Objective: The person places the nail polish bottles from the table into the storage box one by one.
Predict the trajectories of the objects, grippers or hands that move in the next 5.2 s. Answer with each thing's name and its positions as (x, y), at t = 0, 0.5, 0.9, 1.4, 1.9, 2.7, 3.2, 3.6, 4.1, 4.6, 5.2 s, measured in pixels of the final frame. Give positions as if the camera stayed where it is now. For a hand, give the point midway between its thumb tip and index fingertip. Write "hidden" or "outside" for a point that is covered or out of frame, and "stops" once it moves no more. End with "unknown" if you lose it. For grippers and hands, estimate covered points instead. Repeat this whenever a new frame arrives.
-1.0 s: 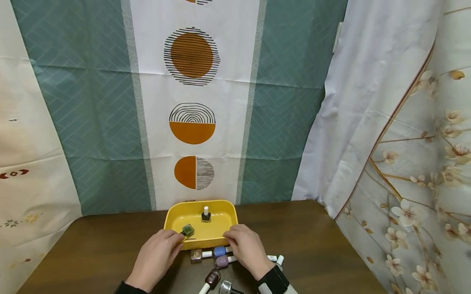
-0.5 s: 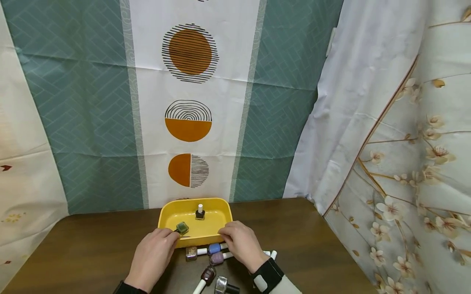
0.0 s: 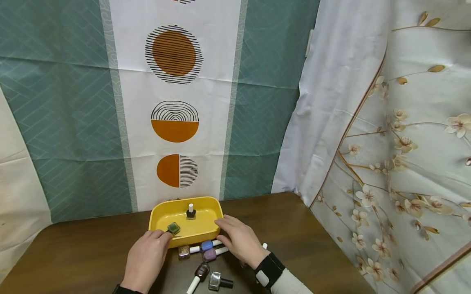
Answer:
green glitter nail polish bottle with white cap: (265, 247) (265, 247) (265, 247) (265, 247) (265, 247) (261, 255) (264, 255) (267, 255) (267, 251) (256, 242) (229, 229)
right hand: (214, 230) (235, 241) (248, 246) (257, 251) (257, 252) (256, 254) (258, 254) (261, 254) (261, 249) (250, 239) (224, 227)

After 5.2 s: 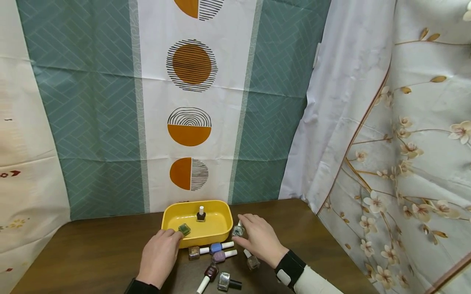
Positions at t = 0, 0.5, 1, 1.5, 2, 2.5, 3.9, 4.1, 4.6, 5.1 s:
green glitter nail polish bottle with white cap: (238, 230) (227, 223) (220, 220) (213, 221) (210, 223) (208, 224) stops
right hand: (233, 228) (222, 221) (216, 220) (209, 221) (206, 224) (205, 225) (206, 232) (206, 232) (204, 225) (208, 219)

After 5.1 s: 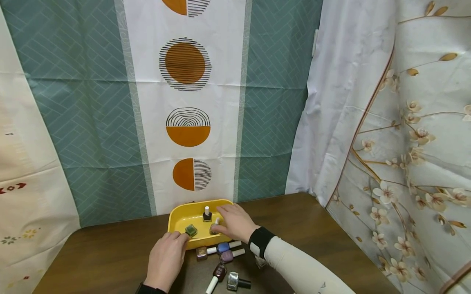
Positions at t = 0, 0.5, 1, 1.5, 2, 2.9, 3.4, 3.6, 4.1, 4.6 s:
right hand: (212, 219) (222, 226) (235, 232) (246, 244) (254, 251) (266, 251) stops

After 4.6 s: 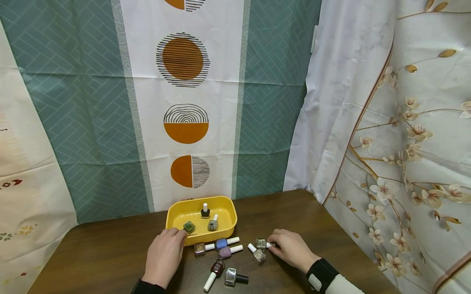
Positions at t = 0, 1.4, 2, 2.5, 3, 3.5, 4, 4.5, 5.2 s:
pale gold glitter nail polish bottle with white cap: (263, 243) (259, 237) (248, 230) (239, 224) (231, 218) (228, 215) (225, 214) (223, 214) (220, 214)
right hand: (266, 248) (262, 241) (252, 235) (242, 229) (233, 223) (231, 219) (228, 218) (226, 218) (224, 217)

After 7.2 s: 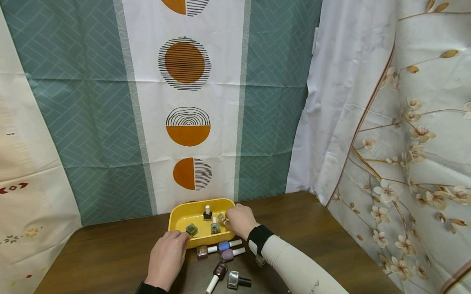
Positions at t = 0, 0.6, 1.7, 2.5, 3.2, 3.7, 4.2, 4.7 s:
right hand: (225, 223) (223, 218) (229, 232) (229, 261) (231, 277) (235, 282) (237, 284) (239, 283)

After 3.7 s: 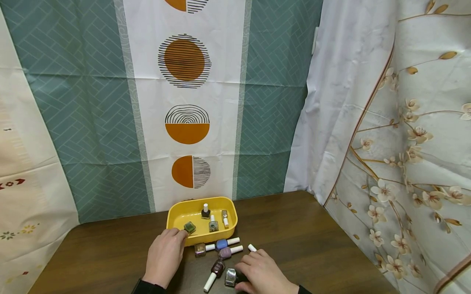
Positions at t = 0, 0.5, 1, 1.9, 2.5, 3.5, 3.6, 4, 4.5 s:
silver nail polish bottle with black cap: (232, 278) (232, 278) (232, 278) (232, 277) (233, 277) (232, 271) (231, 270) (229, 264) (224, 256)
right hand: (233, 280) (235, 282) (237, 281) (238, 282) (239, 280) (237, 275) (237, 275) (235, 269) (229, 260)

